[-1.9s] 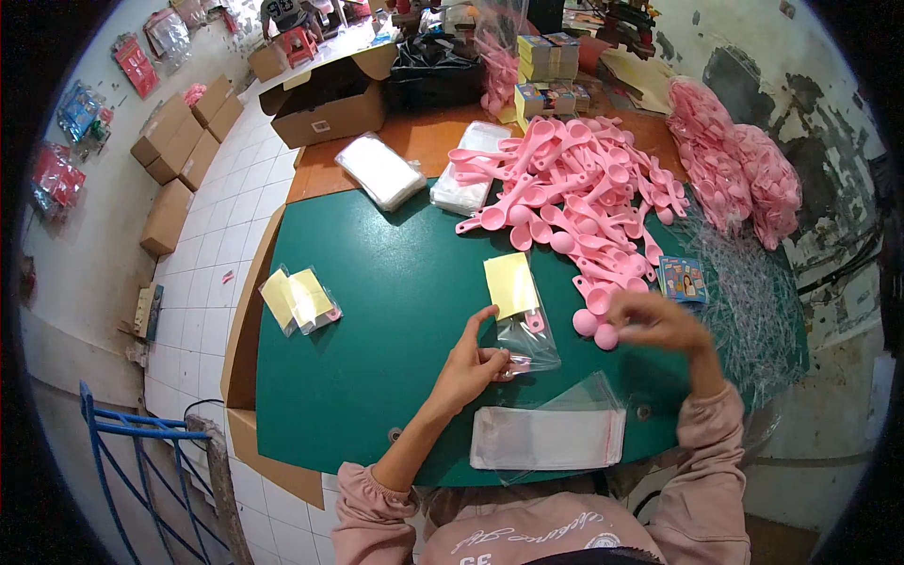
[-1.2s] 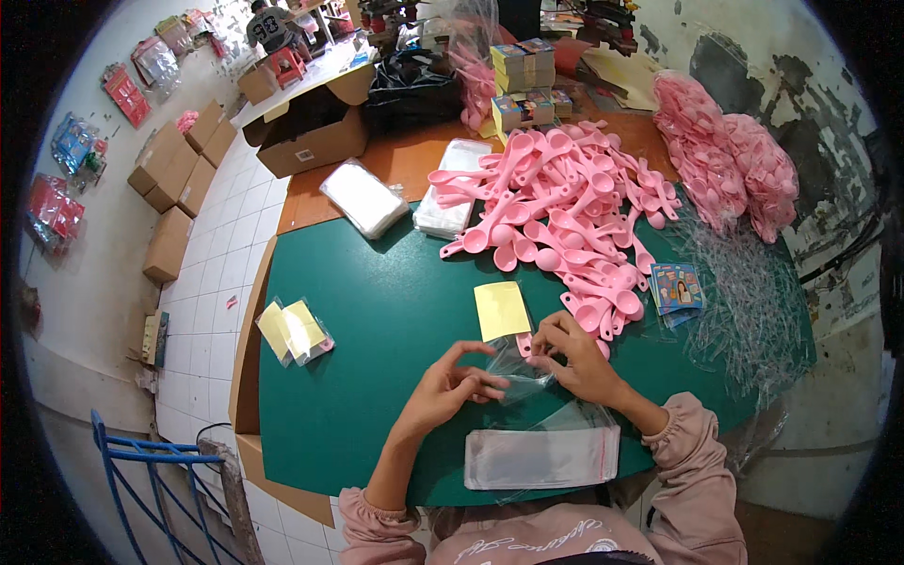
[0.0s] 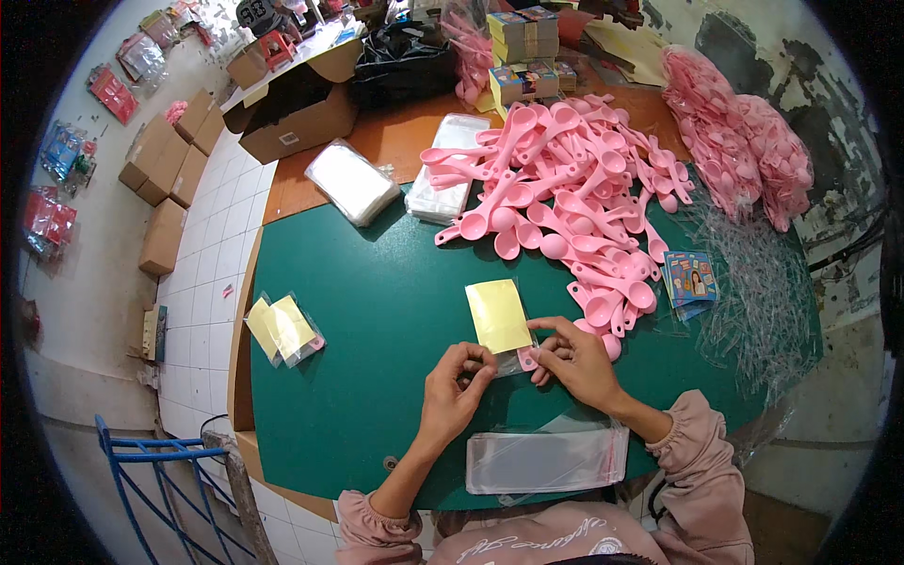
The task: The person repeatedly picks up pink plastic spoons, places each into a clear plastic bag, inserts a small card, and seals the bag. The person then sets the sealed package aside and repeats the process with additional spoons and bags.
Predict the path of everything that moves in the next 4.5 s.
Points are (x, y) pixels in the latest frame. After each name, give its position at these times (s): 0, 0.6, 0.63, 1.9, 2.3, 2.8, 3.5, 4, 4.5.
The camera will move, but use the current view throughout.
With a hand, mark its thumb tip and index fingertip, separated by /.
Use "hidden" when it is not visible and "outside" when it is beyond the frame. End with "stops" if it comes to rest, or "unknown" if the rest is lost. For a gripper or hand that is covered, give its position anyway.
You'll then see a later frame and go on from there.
clear packet with pink spoon and yellow-backed card: (501, 325) (270, 304) (269, 301) hidden hidden hidden hidden hidden hidden
sealed spoon packet with yellow-backed card: (292, 328) (257, 317) (255, 313) hidden hidden hidden hidden hidden hidden
sealed spoon packet with yellow-backed card: (263, 329) (245, 324) (243, 319) hidden hidden hidden hidden hidden hidden
pink plastic spoon: hidden hidden hidden (600, 433) (603, 384) (584, 371) (505, 410) (499, 400) (508, 391)
clear plastic bag: (575, 425) (575, 425) (575, 425) (569, 424) (543, 390) (547, 396) (534, 384) (522, 379) (521, 381)
blue picture card with yellow back: (691, 277) (691, 277) (691, 277) (691, 277) (691, 277) (691, 277) (691, 277) (690, 269) (587, 333)
left hand: (492, 370)/(487, 355) (281, 337)/(262, 318) (280, 333)/(260, 315) (559, 418)/(557, 408) (535, 386)/(539, 365) (541, 385)/(541, 356) (526, 363)/(547, 361) (518, 339)/(540, 342) (533, 335)/(548, 341)
right hand: (534, 354)/(529, 331) (588, 272)/(585, 255) (588, 272)/(584, 254) (617, 398)/(622, 376) (638, 357)/(642, 351) (629, 342)/(644, 337) (643, 324)/(629, 305) (709, 261)/(719, 254) (625, 310)/(627, 297)

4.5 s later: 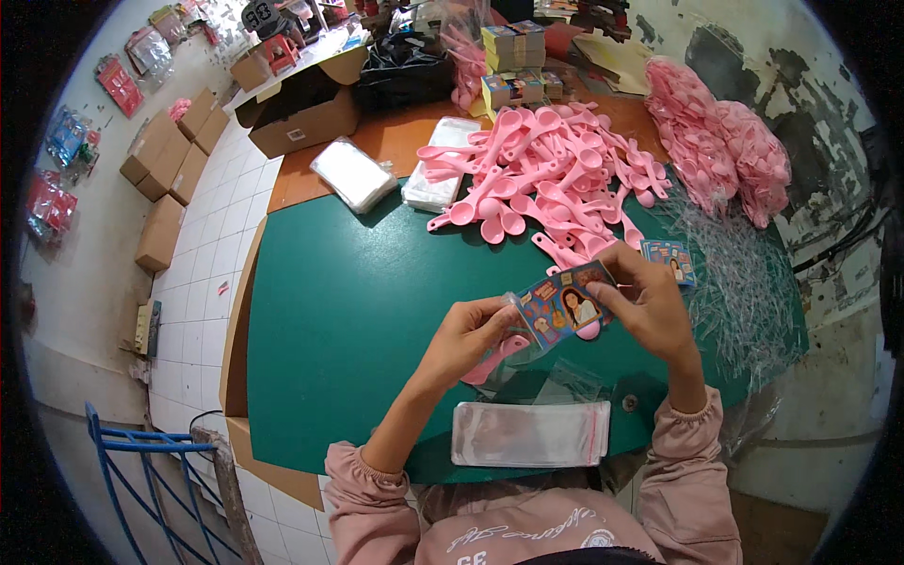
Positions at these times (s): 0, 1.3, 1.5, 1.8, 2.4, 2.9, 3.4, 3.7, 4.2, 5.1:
pink plastic spoon: (493, 362) (483, 379) (499, 370) (496, 351) (496, 322) (495, 301) (486, 309) (499, 306) (499, 306) (500, 324)
clear plastic bag: (504, 346) (506, 369) (511, 357) (505, 342) (481, 291) (480, 292) (477, 296) (486, 295) (484, 301) (478, 300)
blue picture card with yellow back: (565, 302) (517, 340) (510, 345) (494, 332) (475, 272) (474, 273) (471, 277) (479, 276) (477, 279) (476, 290)
left hand: (516, 307)/(530, 316) (518, 341)/(523, 291) (497, 347)/(501, 308) (475, 348)/(482, 307) (464, 339)/(452, 307) (468, 337)/(457, 309) (470, 336)/(447, 300) (476, 333)/(487, 327) (459, 338)/(464, 327) (469, 330)/(457, 331)
right hand: (600, 281)/(601, 269) (525, 352)/(533, 334) (528, 341)/(537, 327) (536, 334)/(540, 324) (495, 358)/(490, 336) (490, 362)/(491, 346) (527, 365)/(528, 352) (708, 221)/(710, 196) (509, 325)/(512, 310) (503, 321)/(512, 309)

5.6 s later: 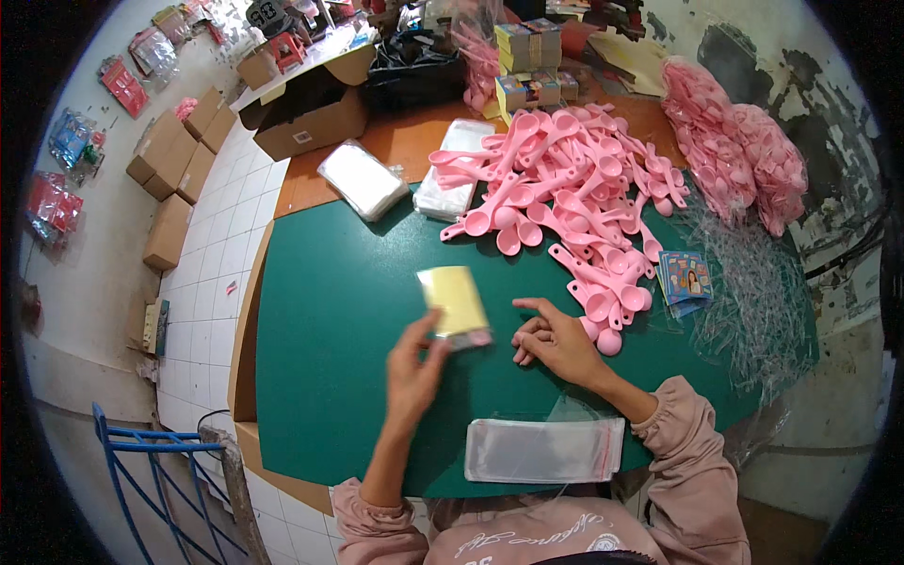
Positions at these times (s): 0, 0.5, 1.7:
clear plastic bag: (579, 410) (579, 410) (520, 368)
left hand: (436, 339)/(428, 310) (262, 256)/(249, 259) (524, 352)/(521, 327)
right hand: (518, 338)/(515, 308) (520, 343)/(516, 327) (595, 270)/(598, 244)

